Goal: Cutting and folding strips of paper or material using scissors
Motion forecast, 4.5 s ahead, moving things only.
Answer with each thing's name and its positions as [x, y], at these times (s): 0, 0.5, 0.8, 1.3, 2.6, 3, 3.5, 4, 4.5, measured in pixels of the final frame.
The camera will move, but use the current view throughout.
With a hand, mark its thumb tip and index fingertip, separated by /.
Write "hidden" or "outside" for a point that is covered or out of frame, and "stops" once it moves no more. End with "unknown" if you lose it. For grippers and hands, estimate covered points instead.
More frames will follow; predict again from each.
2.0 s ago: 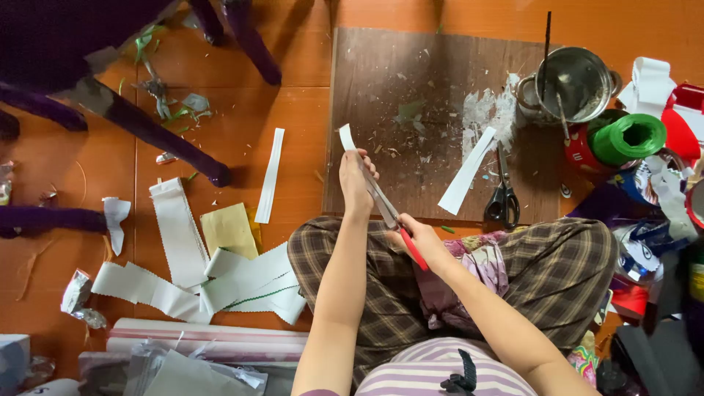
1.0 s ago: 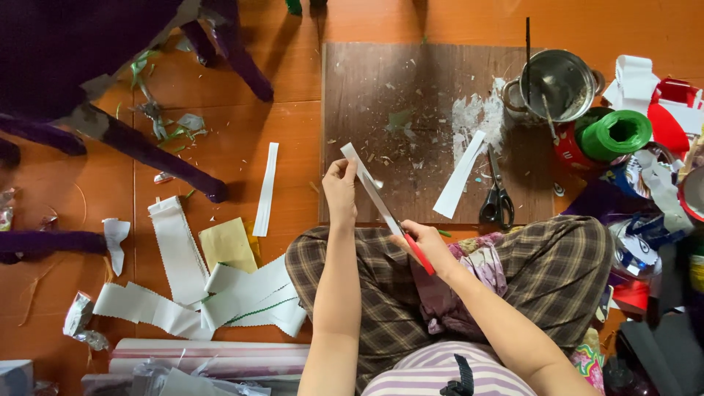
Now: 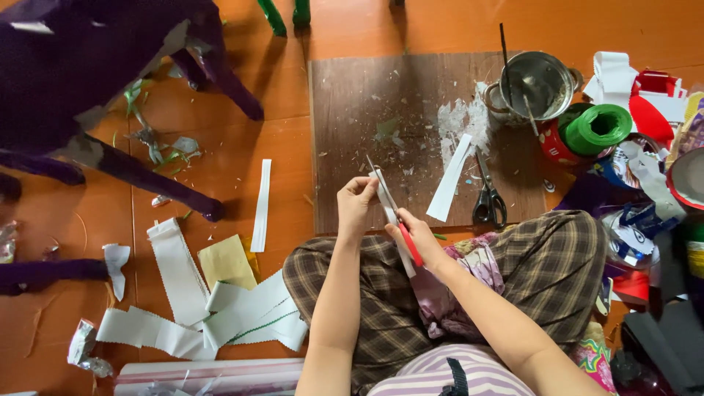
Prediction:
red-handled scissors: [398, 220] [408, 224] [416, 201] [406, 217] [393, 244] [397, 248] [398, 253] [394, 245] [396, 243]
white paper strip: [394, 218] [409, 218] [411, 206] [363, 155] [333, 178] [339, 179] [341, 185] [354, 191] [362, 195]
left hand: [380, 179]/[377, 181] [388, 179]/[388, 182] [397, 186]/[399, 186] [344, 160]/[357, 167] [319, 176]/[339, 178] [325, 172]/[337, 177] [328, 171]/[339, 175] [326, 174]/[354, 176] [344, 178]/[344, 179]
right hand: [382, 227]/[389, 226] [392, 223]/[398, 221] [397, 210]/[403, 207] [395, 227]/[399, 224] [380, 256]/[386, 247] [387, 258]/[392, 251] [387, 263]/[393, 253] [383, 250]/[389, 248] [384, 250]/[390, 245]

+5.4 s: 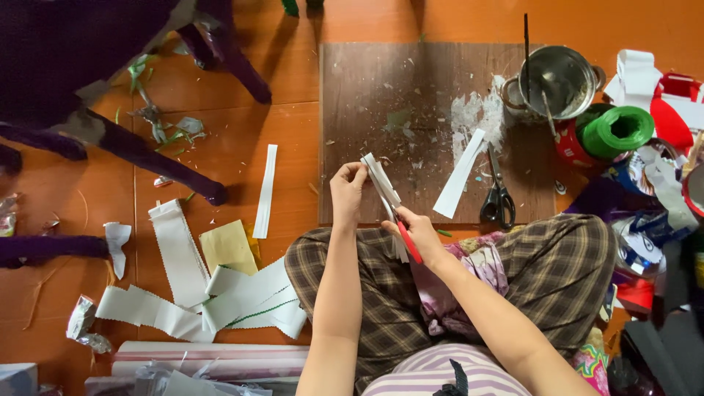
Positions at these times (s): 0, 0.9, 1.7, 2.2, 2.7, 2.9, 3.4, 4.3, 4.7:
red-handled scissors: [398, 222] [439, 223] [479, 174] [496, 194] [485, 199] [489, 198] [493, 195] [462, 225] [442, 222]
white paper strip: [387, 201] [369, 174] [366, 167] [270, 186] [261, 195] stops
white paper strip: [460, 174] [460, 174] [460, 174] [460, 174] [460, 174] [460, 174] [457, 178] [438, 170] [437, 188]
left hand: [367, 167]/[367, 166] [343, 158]/[344, 158] [340, 186]/[345, 178] [260, 209]/[257, 206] [364, 180]/[357, 169] [447, 164]/[439, 148] [458, 156]/[443, 143] [413, 166]/[403, 155] [420, 192]/[398, 157]
right hand: [381, 224]/[389, 221] [423, 231]/[424, 211] [461, 183]/[467, 168] [485, 202]/[486, 192] [471, 201]/[476, 193] [478, 200]/[480, 193] [483, 196]/[482, 190] [468, 232]/[444, 231] [451, 226]/[425, 227]

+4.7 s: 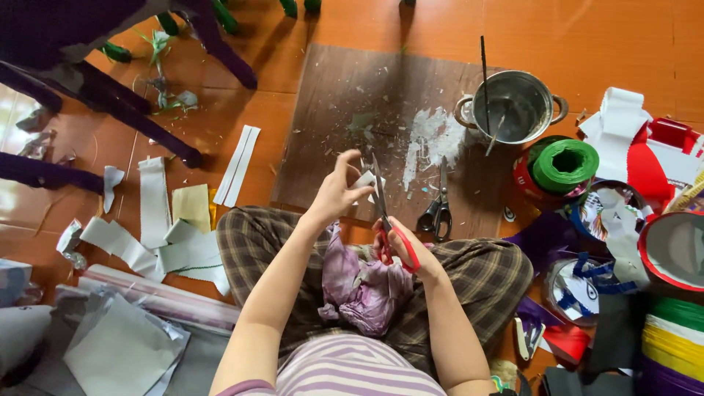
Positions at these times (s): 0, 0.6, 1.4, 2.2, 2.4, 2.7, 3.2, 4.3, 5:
red-handled scissors: [388, 225] [394, 229] [449, 196] [379, 225] [379, 222] [375, 222] [373, 219] [376, 225] [386, 221]
white paper strip: [364, 183] [365, 207] [394, 208] [349, 158] [348, 155] [340, 147] [345, 160] [356, 195] [376, 210]
left hand: [373, 192]/[358, 154] [377, 205]/[364, 217] [356, 226]/[355, 228] [339, 138]/[356, 141] [341, 142]/[361, 145] [331, 128]/[350, 132] [334, 133]/[353, 137] [337, 141]/[344, 137] [373, 167]/[367, 166]
right hand: [391, 229]/[375, 228] [419, 234]/[377, 237] [423, 198]/[433, 197] [362, 238]/[365, 225] [364, 231]/[367, 224] [362, 231]/[365, 227] [355, 221]/[357, 215] [357, 227]/[361, 220] [369, 221]/[369, 219]

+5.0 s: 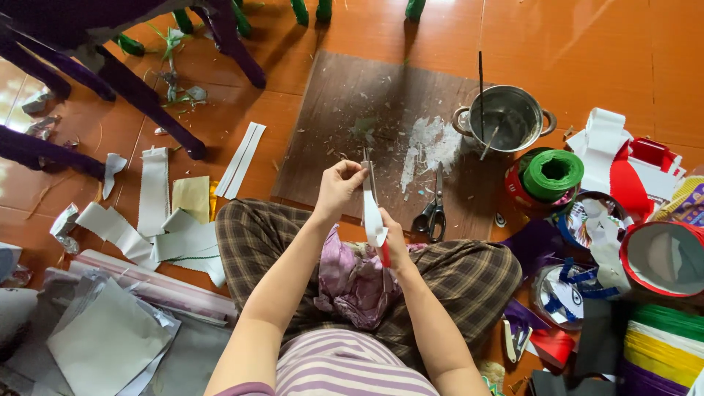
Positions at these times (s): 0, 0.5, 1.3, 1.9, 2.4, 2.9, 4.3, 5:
white paper strip: [372, 211] [370, 215] [334, 153] [339, 155] [336, 145] [342, 154] [367, 208] [369, 216]
left hand: [371, 172]/[366, 171] [375, 187]/[375, 184] [331, 130]/[340, 135] [329, 144]/[352, 155] [330, 134]/[348, 147] [330, 142]/[349, 154] [359, 180]/[361, 175] [359, 172]/[359, 169]
right hand: [363, 225]/[364, 223] [364, 216]/[368, 213] [363, 231]/[355, 229] [351, 229]/[355, 221] [351, 237]/[359, 228] [350, 239]/[358, 230] [357, 229]/[364, 225] [357, 231]/[363, 224]

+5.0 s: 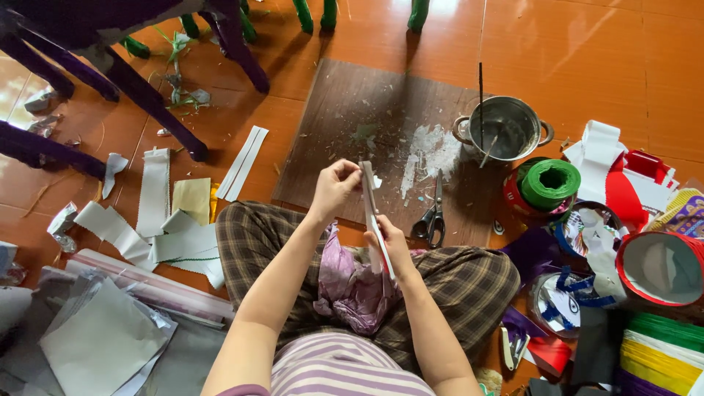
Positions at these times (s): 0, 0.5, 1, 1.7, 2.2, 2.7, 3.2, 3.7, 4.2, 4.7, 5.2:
red-handled scissors: [380, 229] [391, 235] [431, 207] [427, 218] [475, 214] [473, 201] [500, 209] [489, 208] stops
white paper strip: [373, 218] [359, 194] [394, 215] [269, 159] [258, 161] [280, 164] stops
pale gray paper sheet: hidden hidden hidden hidden hidden outside outside outside outside outside [435, 213]
left hand: [363, 174]/[363, 172] [344, 168]/[343, 167] [388, 227]/[393, 216] [265, 176]/[262, 177] [261, 168]/[253, 157] [373, 207]/[378, 203] [413, 278]/[440, 267] [412, 273]/[436, 259] [416, 276]/[438, 263] [415, 280]/[440, 264] [406, 259]/[436, 227]
right hand: [359, 233]/[365, 227] [382, 237]/[381, 222] [412, 207]/[414, 212] [408, 218]/[415, 211] [469, 219]/[479, 218] [468, 207]/[480, 196] [518, 220]/[527, 218] outside outside outside [432, 241]/[422, 233]

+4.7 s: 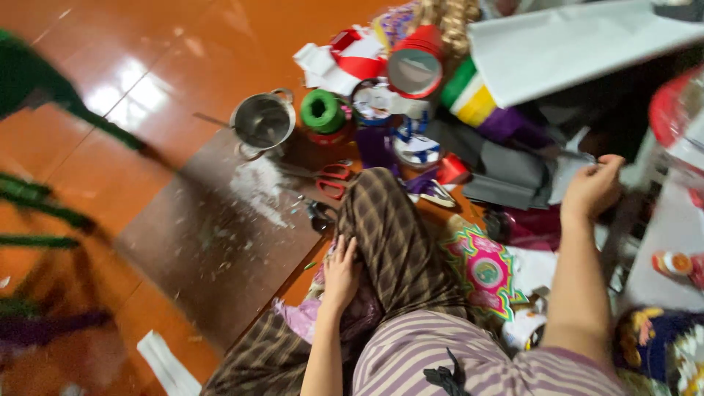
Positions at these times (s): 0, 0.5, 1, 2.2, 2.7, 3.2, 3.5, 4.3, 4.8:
pale gray paper sheet: [572, 167] [263, 270] [250, 269] [250, 248] [241, 248] [253, 246] stops
left hand: [358, 267]/[353, 240] [328, 276]/[308, 240] [265, 276]/[263, 266] [280, 283]/[276, 283] [274, 279]/[252, 278] [276, 289]/[273, 288] [274, 286]/[269, 289] [271, 287]/[270, 292] [277, 275]/[275, 270]
right hand: [594, 170]/[602, 161] [307, 262]/[298, 266] [308, 255]/[299, 249] [310, 231]/[298, 217] [296, 257]/[292, 258] [311, 242]/[309, 241] [306, 234]/[306, 232] [301, 233]/[307, 229] [300, 236]/[309, 229]

